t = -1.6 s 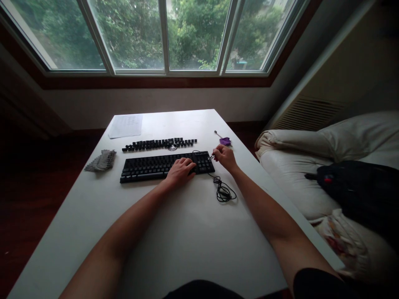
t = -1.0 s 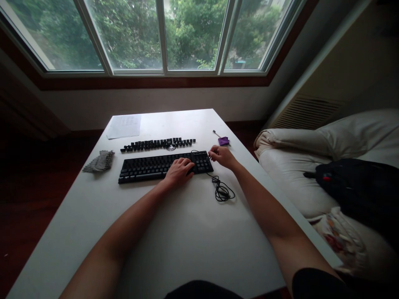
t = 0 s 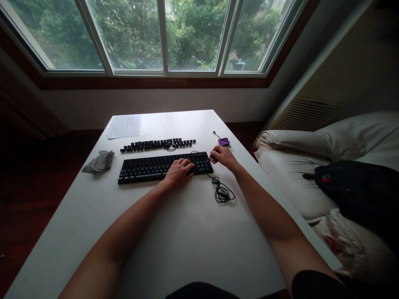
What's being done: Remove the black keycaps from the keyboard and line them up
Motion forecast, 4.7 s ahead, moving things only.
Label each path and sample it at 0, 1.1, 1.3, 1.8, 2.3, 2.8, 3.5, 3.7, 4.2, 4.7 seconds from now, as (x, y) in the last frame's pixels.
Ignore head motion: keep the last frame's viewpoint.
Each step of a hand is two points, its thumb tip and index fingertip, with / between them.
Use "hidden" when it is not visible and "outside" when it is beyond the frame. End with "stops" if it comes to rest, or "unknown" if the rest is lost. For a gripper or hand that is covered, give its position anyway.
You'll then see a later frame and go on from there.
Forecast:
wire keycap puller: (212, 156) (209, 156) (208, 156) (215, 153) (199, 162) (197, 160) (195, 160) (195, 161) (206, 155) (195, 159)
long black keycap: hidden hidden hidden (212, 159) (195, 167) (191, 165) (190, 165) stops
left hand: (193, 174)/(195, 167) (193, 174)/(196, 167) (193, 174)/(195, 167) (193, 174)/(195, 167) (194, 173)/(194, 164) (191, 172)/(191, 165) (190, 170)/(193, 162) (192, 171)/(193, 166) (193, 170)/(197, 168) (190, 163)/(191, 160)
right hand: (210, 153)/(212, 154) (206, 155)/(207, 157) (207, 154)/(208, 157) (216, 146)/(216, 151) (198, 157)/(200, 160) (199, 156)/(199, 158) (196, 160)/(194, 160) (197, 158)/(195, 159) (210, 148)/(206, 153) (197, 163)/(193, 159)

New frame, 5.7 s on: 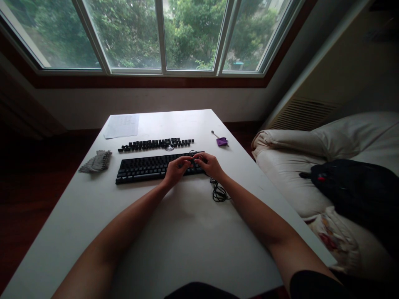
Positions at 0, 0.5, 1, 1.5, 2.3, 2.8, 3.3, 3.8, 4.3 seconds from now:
wire keycap puller: (194, 159) (192, 159) (193, 159) hidden hidden hidden (210, 149) (172, 158) (132, 160)
long black keycap: (190, 162) (191, 161) (192, 160) (199, 145) (193, 144) stops
left hand: (190, 163)/(192, 159) (190, 162)/(187, 162) (189, 164)/(189, 163) (192, 172)/(192, 165) (191, 174)/(190, 167) (184, 177)/(187, 167) (128, 173)/(129, 167) (118, 175)/(120, 172) (119, 176)/(117, 174)
right hand: (196, 160)/(194, 158) (194, 160)/(195, 162) (194, 161)/(194, 160) (201, 146)/(201, 147) (194, 144)/(195, 144) (202, 147)/(202, 143) (207, 156)/(206, 151) (170, 157)/(170, 156) (129, 158)/(131, 158)

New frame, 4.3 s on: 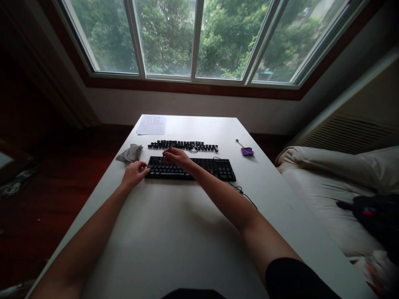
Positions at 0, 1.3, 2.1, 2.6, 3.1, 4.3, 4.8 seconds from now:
wire keycap puller: (165, 156) (157, 152) (154, 155) (150, 157) (149, 160) (154, 159) (153, 161)
right hand: (164, 154)/(164, 154) (158, 154)/(153, 149) (152, 151)/(153, 156) (147, 155)/(152, 160) (147, 160)/(150, 163) (152, 157)/(151, 159) (153, 158)/(153, 160)

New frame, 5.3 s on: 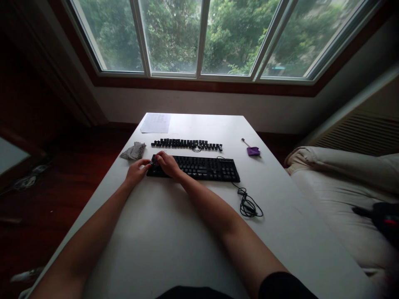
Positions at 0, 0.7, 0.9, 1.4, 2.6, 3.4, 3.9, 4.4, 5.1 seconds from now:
wire keycap puller: (155, 159) (165, 155) (166, 154) (165, 155) (165, 154) (174, 141) (172, 147) (163, 151) (158, 155)
wide black keycap: (152, 163) (150, 151) (152, 148) stops
left hand: (150, 165)/(151, 162) (147, 152)/(147, 149) (150, 150)/(150, 147) (147, 148)/(148, 146) (149, 150)/(149, 145) (155, 166)/(156, 161) (159, 173)/(159, 161) (159, 175)/(160, 164) (160, 176)/(160, 161)
right hand: (158, 156)/(155, 159) (167, 153)/(164, 153) (166, 153)/(164, 154) (165, 154)/(163, 155) (168, 153)/(163, 151) (171, 148)/(173, 142) (170, 147)/(170, 147) (163, 151)/(161, 150) (159, 157)/(159, 156)

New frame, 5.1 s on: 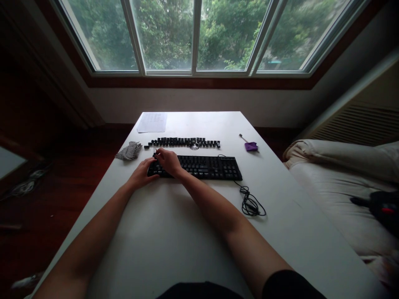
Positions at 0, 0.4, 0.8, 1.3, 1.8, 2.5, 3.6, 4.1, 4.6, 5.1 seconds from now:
wire keycap puller: (155, 154) (158, 155) (154, 158) (161, 158) (161, 157) (161, 158) (163, 157) (168, 159) (173, 157) (173, 157)
small black keycap: hidden hidden hidden (157, 165) (155, 164) (155, 165) (158, 164) (164, 165) (155, 152) (151, 147)
left hand: (158, 176)/(158, 160) (158, 175)/(157, 160) (158, 174)/(158, 161) (158, 168)/(158, 162) (156, 166)/(156, 162) (155, 167)/(157, 163) (156, 168)/(160, 166) (163, 169)/(166, 167) (158, 155)/(159, 150) (153, 148)/(153, 147)
right hand: (156, 156)/(156, 155) (158, 155)/(159, 155) (156, 160)/(156, 160) (162, 160)/(163, 160) (161, 159)/(163, 158) (163, 160)/(164, 158) (163, 158)/(165, 157) (169, 158)/(169, 157) (173, 153)/(174, 153) (173, 154)/(174, 154)

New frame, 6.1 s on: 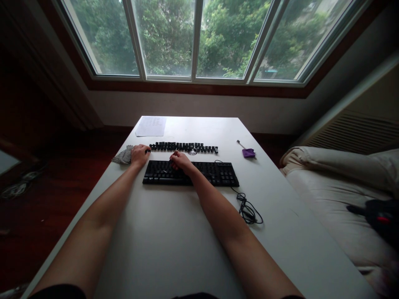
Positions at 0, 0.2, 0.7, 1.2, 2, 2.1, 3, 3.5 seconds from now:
wire keycap puller: (171, 162) (171, 162) (171, 162) (170, 152) (156, 160) (158, 157) (164, 163) (165, 161)
left hand: (149, 153)/(151, 151) (149, 153)/(150, 150) (149, 153)/(151, 150) (149, 155)/(151, 151) (153, 164)/(155, 164) (153, 164)/(155, 164) (153, 165)/(156, 164) (161, 169)/(163, 166)
right hand: (171, 159)/(171, 159) (171, 159)/(171, 158) (171, 158)/(171, 158) (169, 155)/(168, 155) (156, 162)/(158, 162) (158, 160)/(159, 161) (165, 167)/(167, 166) (167, 164)/(167, 163)

